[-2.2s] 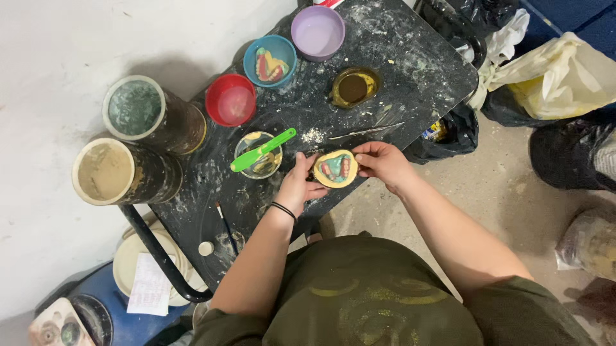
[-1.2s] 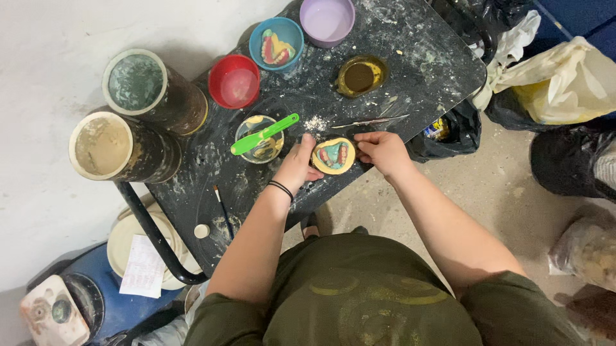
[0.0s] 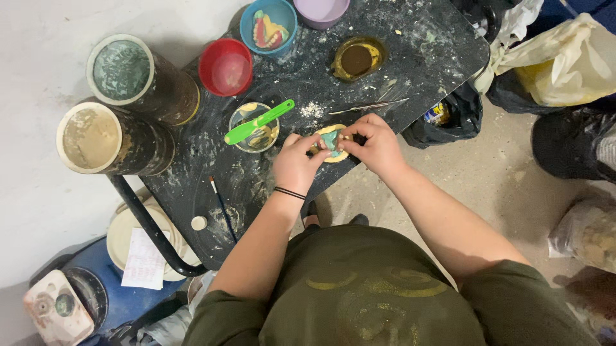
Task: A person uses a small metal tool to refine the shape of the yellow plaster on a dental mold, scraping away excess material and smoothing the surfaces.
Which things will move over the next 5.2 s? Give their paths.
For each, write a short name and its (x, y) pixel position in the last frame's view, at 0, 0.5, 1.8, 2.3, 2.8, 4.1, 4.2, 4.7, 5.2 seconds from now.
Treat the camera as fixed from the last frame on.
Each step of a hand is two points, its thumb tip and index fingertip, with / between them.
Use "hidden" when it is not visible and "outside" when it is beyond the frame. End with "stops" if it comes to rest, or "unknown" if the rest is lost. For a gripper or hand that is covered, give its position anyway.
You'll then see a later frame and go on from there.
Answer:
small metal sculpting tool: (369, 107) (369, 107) (386, 139) (380, 138) (380, 159) (377, 143) (378, 144) (380, 153) (380, 163)
left hand: (329, 151)/(316, 138) (329, 153)/(317, 139) (333, 164)/(311, 117) (335, 163)/(311, 117) (335, 164)/(312, 117) (327, 171)/(323, 132) (330, 168)/(322, 124) (338, 160)/(321, 115) (348, 164)/(326, 117)
right hand: (340, 146)/(344, 133) (342, 145)/(344, 132) (379, 143)/(376, 135) (372, 141)/(370, 135) (370, 161)/(367, 155) (376, 148)/(373, 139) (378, 146)/(372, 138) (376, 154)/(372, 149) (374, 166)/(371, 158)

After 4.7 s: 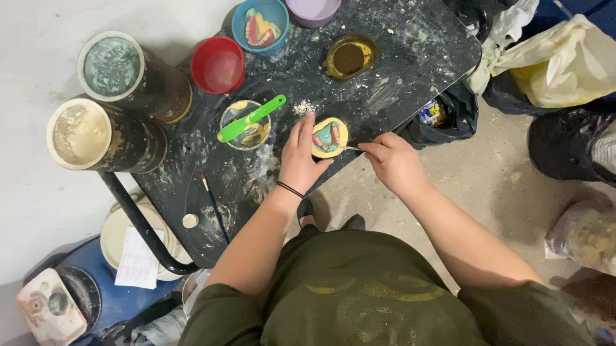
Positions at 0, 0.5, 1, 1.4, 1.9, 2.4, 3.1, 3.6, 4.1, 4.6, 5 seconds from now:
dental mold in yellow plaster: (328, 137) (333, 135) (329, 134) (329, 134) (331, 135) (329, 127) (333, 130) (332, 126) (326, 124) (329, 126) (331, 126)
small metal sculpting tool: (372, 151) (372, 161) (346, 166) (358, 157) (374, 145) (362, 106) (376, 131) (380, 139) (347, 135) (310, 126) (378, 136)
left hand: (330, 158)/(312, 112) (340, 162)/(318, 114) (287, 165)/(252, 120) (266, 142)/(228, 95) (327, 172)/(308, 115) (337, 188)/(309, 129) (325, 153)/(324, 101) (334, 152)/(317, 101) (292, 152)/(250, 105) (265, 140)/(224, 91) (324, 153)/(318, 107)
right hand: (368, 152)/(364, 147) (366, 164)/(363, 156) (333, 161)/(332, 155) (277, 140)/(276, 139) (374, 138)/(365, 139) (360, 102)/(353, 104) (375, 130)/(367, 125) (376, 141)/(371, 134) (344, 135)/(336, 129) (296, 130)/(296, 134) (374, 139)/(372, 130)

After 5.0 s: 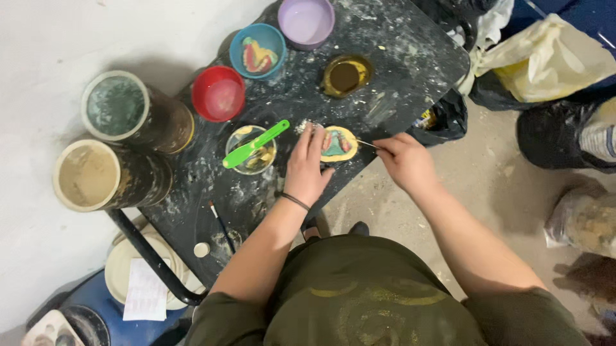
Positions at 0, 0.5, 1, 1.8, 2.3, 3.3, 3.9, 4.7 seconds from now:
small metal sculpting tool: (382, 149) (385, 159) (379, 164) (380, 152) (381, 144) (347, 178) (360, 162) (378, 138)
left hand: (331, 170)/(322, 127) (337, 164)/(326, 121) (348, 166)/(333, 125) (270, 173)/(231, 123) (300, 172)/(283, 134) (319, 184)/(306, 138) (269, 169)/(233, 122) (347, 192)/(312, 124)
right hand: (378, 152)/(376, 144) (379, 162)/(378, 153) (373, 170)/(371, 161) (282, 162)/(279, 158) (373, 148)/(374, 140) (345, 176)/(343, 173) (293, 162)/(293, 164) (376, 124)/(366, 135)

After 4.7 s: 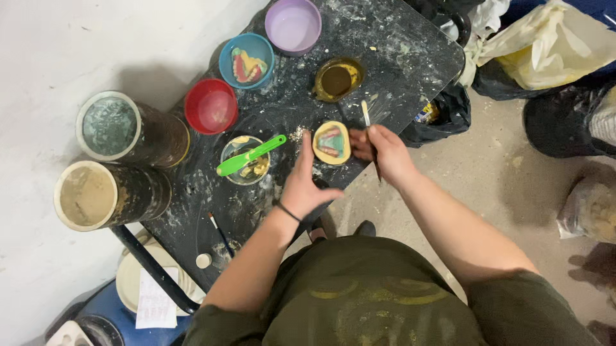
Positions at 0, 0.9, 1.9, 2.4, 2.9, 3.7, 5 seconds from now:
small metal sculpting tool: (372, 140) (373, 132) (361, 146) (361, 146) (361, 146) (367, 142) (382, 151)
left hand: (342, 197)/(303, 131) (328, 172)/(309, 142) (313, 169)/(323, 148) (313, 167)/(325, 148) (313, 167)/(324, 150) stops
right hand: (369, 126)/(360, 138) (359, 135)/(361, 131) (338, 148)/(342, 134) (339, 149)/(343, 135) (339, 149)/(344, 135) (346, 144)/(351, 134) (374, 153)/(370, 146)

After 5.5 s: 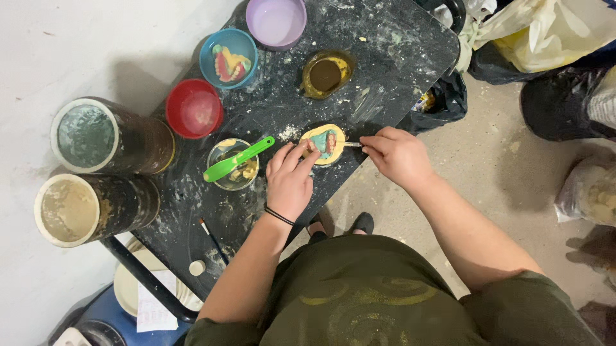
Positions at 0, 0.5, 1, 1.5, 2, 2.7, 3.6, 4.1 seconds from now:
small metal sculpting tool: (372, 145) (371, 137) (371, 143) (361, 169) (363, 166) (365, 162) (369, 145) (368, 140)
left hand: (305, 174)/(316, 156) (304, 174)/(316, 155) (304, 175)/(316, 156) (302, 176)/(315, 154) (262, 173)/(212, 137) (298, 190)/(266, 158) (297, 194)/(278, 171) (305, 199)/(296, 177)
right hand: (367, 149)/(363, 141) (369, 139)/(363, 130) (368, 143)/(361, 138) (360, 174)/(353, 168) (267, 173)/(258, 170) (361, 164)/(357, 158) (363, 148)/(359, 141) (363, 142)/(360, 135)

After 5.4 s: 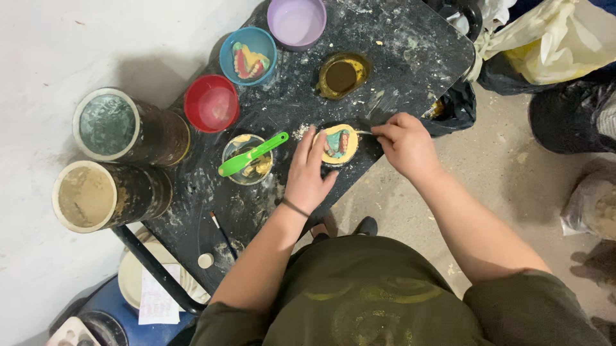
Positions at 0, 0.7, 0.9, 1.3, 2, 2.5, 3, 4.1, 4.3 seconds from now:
small metal sculpting tool: (385, 136) (382, 167) (388, 167) (374, 156) (372, 165) (377, 159) (377, 159) (390, 141) (393, 134)
left hand: (333, 171)/(322, 131) (350, 165)/(330, 120) (339, 177)/(325, 132) (331, 199)/(319, 165) (335, 202)/(333, 179) (333, 203)/(334, 184) stops
right hand: (383, 137)/(375, 128) (379, 170)/(372, 163) (382, 167)/(376, 159) (372, 156)/(367, 156) (372, 168)/(365, 162) (374, 162)/(368, 155) (374, 163)/(369, 156) (387, 141)/(382, 139) (389, 136)/(385, 130)

